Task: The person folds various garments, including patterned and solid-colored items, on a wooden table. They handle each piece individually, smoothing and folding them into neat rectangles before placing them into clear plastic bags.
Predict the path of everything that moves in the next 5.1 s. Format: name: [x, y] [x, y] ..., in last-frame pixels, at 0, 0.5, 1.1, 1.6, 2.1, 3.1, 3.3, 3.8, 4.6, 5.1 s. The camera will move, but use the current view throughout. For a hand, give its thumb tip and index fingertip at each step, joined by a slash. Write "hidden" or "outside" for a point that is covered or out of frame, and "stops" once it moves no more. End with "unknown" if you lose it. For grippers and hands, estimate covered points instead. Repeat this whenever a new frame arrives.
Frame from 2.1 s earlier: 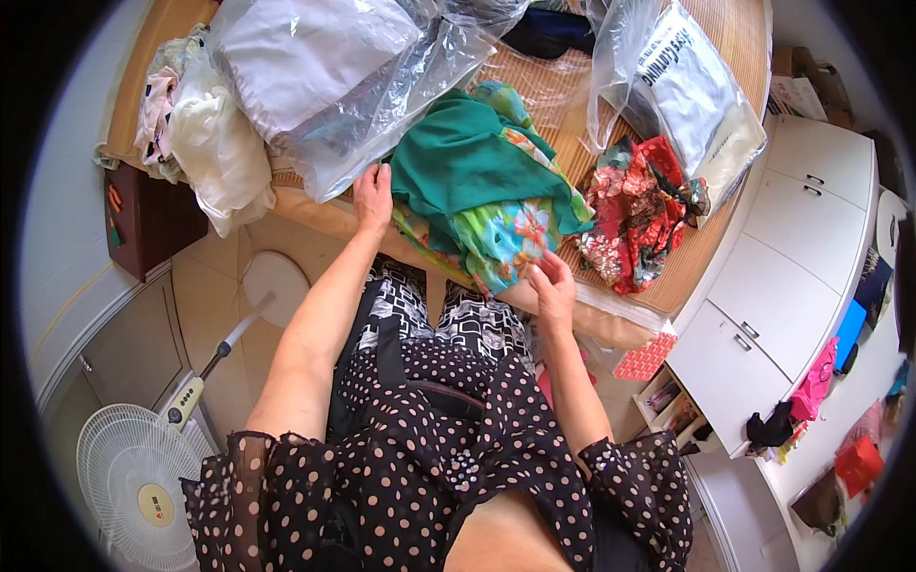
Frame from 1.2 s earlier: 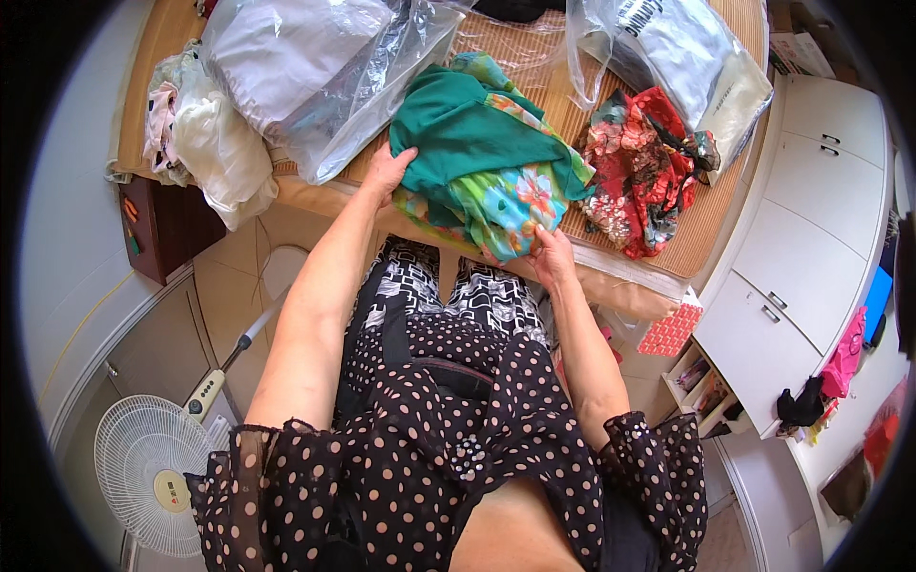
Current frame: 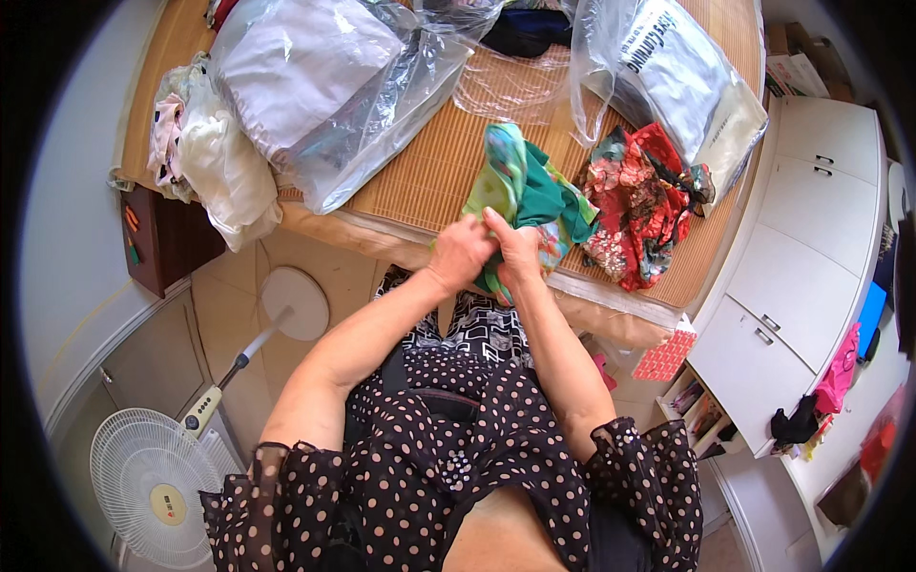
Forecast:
green floral garment: [527, 200] [506, 225] [359, 117] [261, 74] [283, 60] stops
clear plastic garment bag: [332, 89] [332, 89] [271, 73] [239, 74] [296, 63] stops
large translucent plastic bag with handles: [544, 50] [544, 50] [544, 50] [544, 50] [544, 50] outside outside outside outside outside
left hand: [483, 242]/[494, 227] [369, 174]/[368, 132] [338, 165]/[339, 142] [314, 176]/[312, 138] [346, 197]/[349, 167] [404, 24]/outside [472, 58]/[465, 32] [641, 46]/[639, 18] outside outside
right hand: [492, 213]/[502, 205] [515, 221]/[492, 218] [356, 112]/[353, 105] [268, 46]/[282, 34] [353, 145]/[345, 128] [561, 177]/[570, 162] [565, 176]/[571, 161] [564, 175]/[570, 164] [559, 179]/[568, 166] [558, 180]/[564, 167]

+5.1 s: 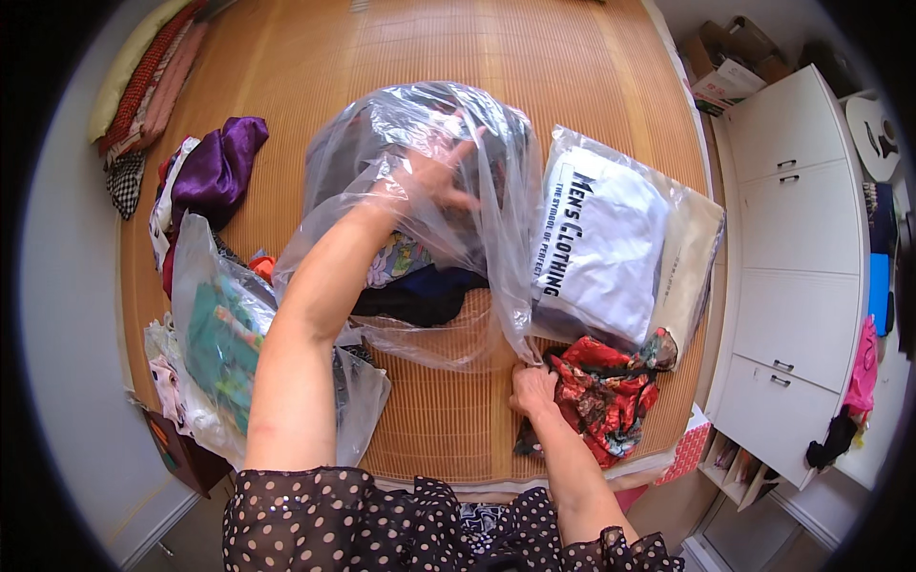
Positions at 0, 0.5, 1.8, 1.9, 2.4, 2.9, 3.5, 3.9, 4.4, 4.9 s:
large translucent plastic bag with handles: [422, 200] [424, 201] [465, 276] [469, 272] [437, 256] stops
dark gray garment with red seams: [429, 150] [434, 152] [490, 408] [493, 410] [491, 423] [493, 421] [496, 444] [552, 467] [580, 509] [498, 446]
purple and red plaid garment: hidden hidden [437, 459] [487, 321] stops
left hand: [477, 204]/[482, 132] [464, 155]/[470, 129] [517, 495]/[537, 486] [519, 497]/[542, 485] [423, 455]/[418, 443] [437, 458]/[436, 449] [442, 467]/[430, 448] [528, 533]/[535, 516] [495, 481]/[516, 480] [405, 448]/[428, 443]
right hand: [519, 395]/[523, 376] [519, 395]/[522, 382] [645, 259]/[620, 252] [637, 287]/[636, 279] [563, 496]/[574, 482] [545, 492]/[541, 481] [527, 520]/[536, 492] [572, 476]/[583, 460] [586, 526]/[558, 517] [574, 481]/[578, 459]

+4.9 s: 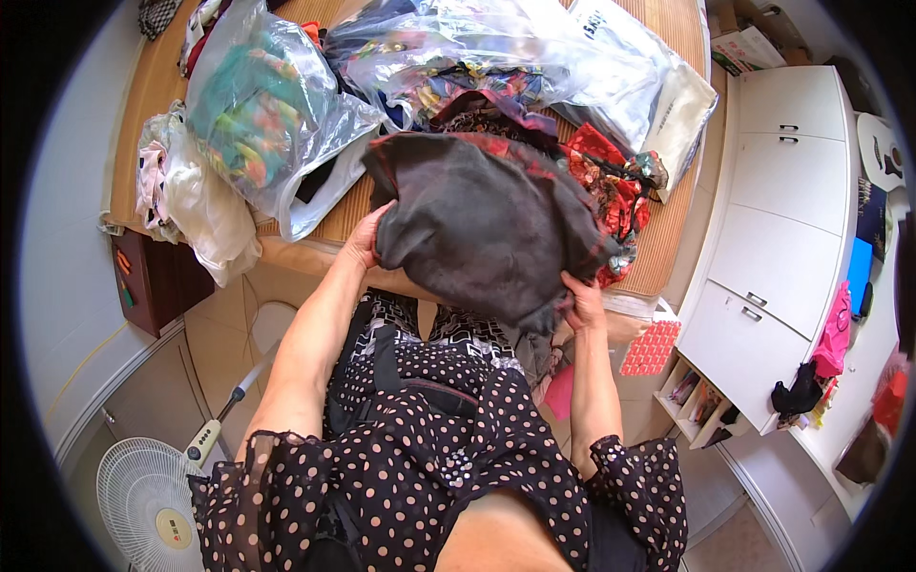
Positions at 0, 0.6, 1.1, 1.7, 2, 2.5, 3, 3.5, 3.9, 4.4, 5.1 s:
clear plastic garment bag: [269, 117] [269, 117] [269, 117] [269, 117] [269, 117] [252, 118] [224, 120] [219, 122] [220, 103] [253, 107] [261, 125]
dark gray garment with red seams: [487, 226] [484, 235] [490, 221] [514, 240] [484, 234] [361, 221] [253, 150] [220, 127] [259, 119] stops
black and orange patterned garment: [487, 126] [487, 126] [487, 126] [487, 126] [487, 126] [487, 126] [487, 126] [487, 126] [487, 126] [487, 126] [483, 205]
left hand: [392, 202]/[417, 204] [402, 210]/[412, 211] [443, 244]/[443, 222] [409, 262]/[412, 230] [303, 191]/[289, 152] [308, 191]/[304, 176] [277, 210]/[280, 182] [277, 216]/[270, 182] [257, 193]/[256, 160] [285, 230]/[281, 200] [451, 257]/[451, 234]
right hand: [563, 274]/[569, 253] [559, 279]/[563, 264] [514, 276]/[529, 246] [508, 245]/[500, 237] [485, 245]/[466, 234] [331, 208]/[329, 201] [231, 112]/[242, 99] [210, 130]/[203, 119] [243, 80]/[239, 63] [386, 273]/[379, 257] [519, 282]/[524, 281]

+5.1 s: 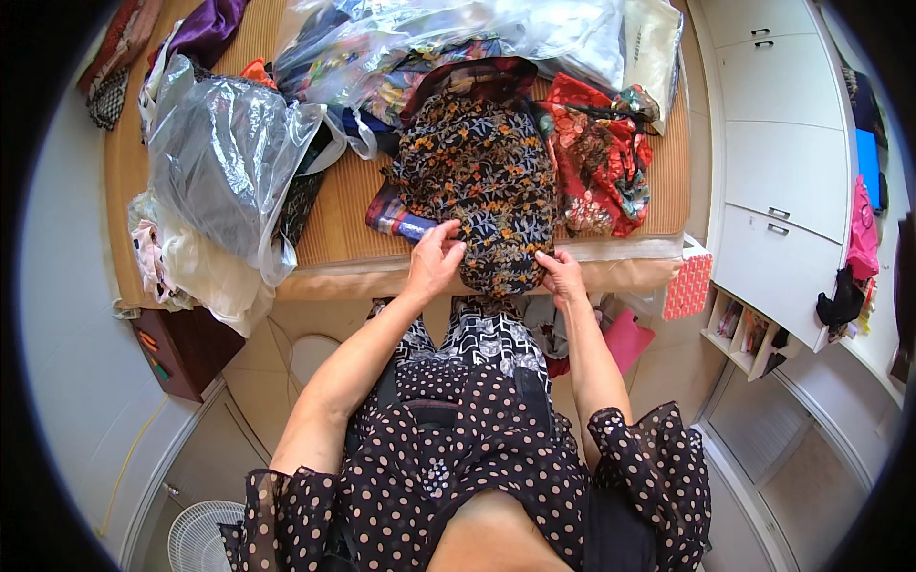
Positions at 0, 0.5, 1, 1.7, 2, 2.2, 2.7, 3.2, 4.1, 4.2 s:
clear plastic garment bag: [232, 164] [232, 164] [232, 164] [232, 164] [232, 164] [232, 164] [211, 181] [185, 180] [207, 177] [210, 175]
black and orange patterned garment: [479, 186] [457, 180] [396, 225] [410, 225] [447, 216] [453, 222] [359, 216] [251, 190] [221, 196] [224, 196]
left hand: [461, 246]/[456, 224] [451, 239]/[423, 197] [382, 259]/[409, 255] [372, 223]/[380, 219] [432, 269]/[445, 254] [436, 309]/[433, 266] [274, 226]/[264, 211] [274, 241]/[266, 217] [324, 324]/[315, 308] [333, 322]/[327, 308]
right hand: [538, 254]/[543, 252] [441, 305]/[441, 303] [468, 255]/[462, 259] [474, 264]/[484, 221] [498, 206]/[461, 215] [463, 242]/[449, 238] [359, 226]/[348, 217] [209, 166]/[226, 160] [205, 189]/[213, 176] [207, 190]/[215, 176]

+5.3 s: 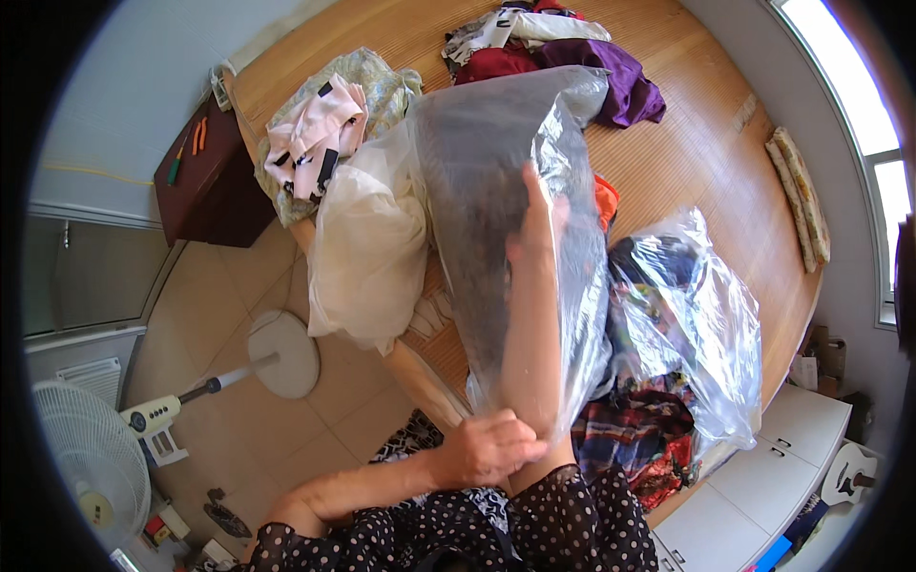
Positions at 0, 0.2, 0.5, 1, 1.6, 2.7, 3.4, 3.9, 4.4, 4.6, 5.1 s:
clear plastic garment bag: [512, 236] [514, 226] [524, 230] [519, 261] [505, 254] stops
large translucent plastic bag with handles: [684, 307] [684, 307] [684, 307] [684, 307] [684, 307] [684, 307] [688, 319] [700, 333] stops
black and orange patterned garment: [522, 200] [494, 188] [507, 206] [505, 232] stops
purple and red plaid garment: [630, 432] [630, 432] [630, 432] [630, 432] [582, 435] [631, 479] [618, 464] [613, 471] [615, 468] [614, 469] [668, 445]
multicolored floral garment: [645, 360] [645, 360] [645, 360] [645, 360] [645, 360] [645, 360] [645, 360] [645, 360] [648, 354] [654, 363] [638, 419]
left hand: [522, 447]/[547, 442] [520, 439]/[541, 432] [516, 448]/[540, 438] [496, 444]/[519, 431] [527, 421]/[538, 387] [563, 468]/[562, 453] [669, 359]/[687, 331] [656, 365]/[668, 332] [622, 395]/[609, 390] [625, 415]/[619, 411] [586, 472]/[596, 467]
right hand: [520, 183]/[520, 172] [463, 178]/[483, 149] [512, 190]/[527, 166] [534, 453]/[541, 437] [574, 498]/[562, 494] [636, 537]/[653, 527] [598, 474]/[608, 465] [600, 475]/[610, 467] [606, 473]/[613, 465] [606, 472]/[612, 466] [626, 468]/[614, 465]

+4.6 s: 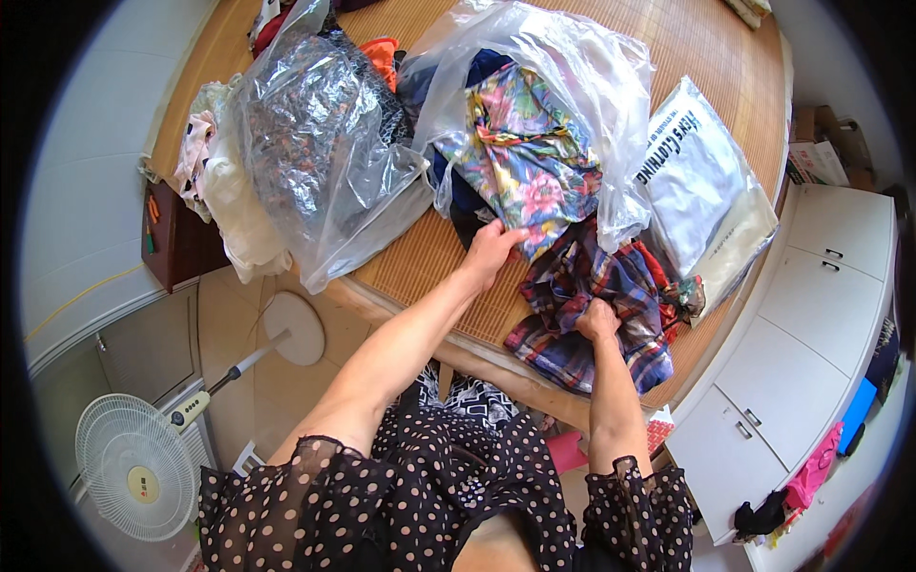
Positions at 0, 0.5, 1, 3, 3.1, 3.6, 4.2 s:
purple and red plaid garment: [591, 312] [633, 260] stops
multicolored floral garment: [527, 160] [513, 226] [601, 325] [601, 359] stops
navy blue garment: [487, 66] [487, 66] [487, 66] [487, 273] [487, 275] [487, 291] [491, 294]
left hand: [523, 232]/[521, 231] [490, 311]/[513, 304] [507, 358]/[510, 358] [422, 315]/[400, 292] [427, 315]/[406, 295] [450, 346]/[467, 343] [484, 370]/[495, 347]
right hand: [581, 318]/[591, 309] [576, 301]/[571, 303] [643, 377]/[668, 355] [560, 335]/[571, 325] [537, 348]/[547, 337] [515, 358]/[493, 347] [477, 383]/[487, 347]

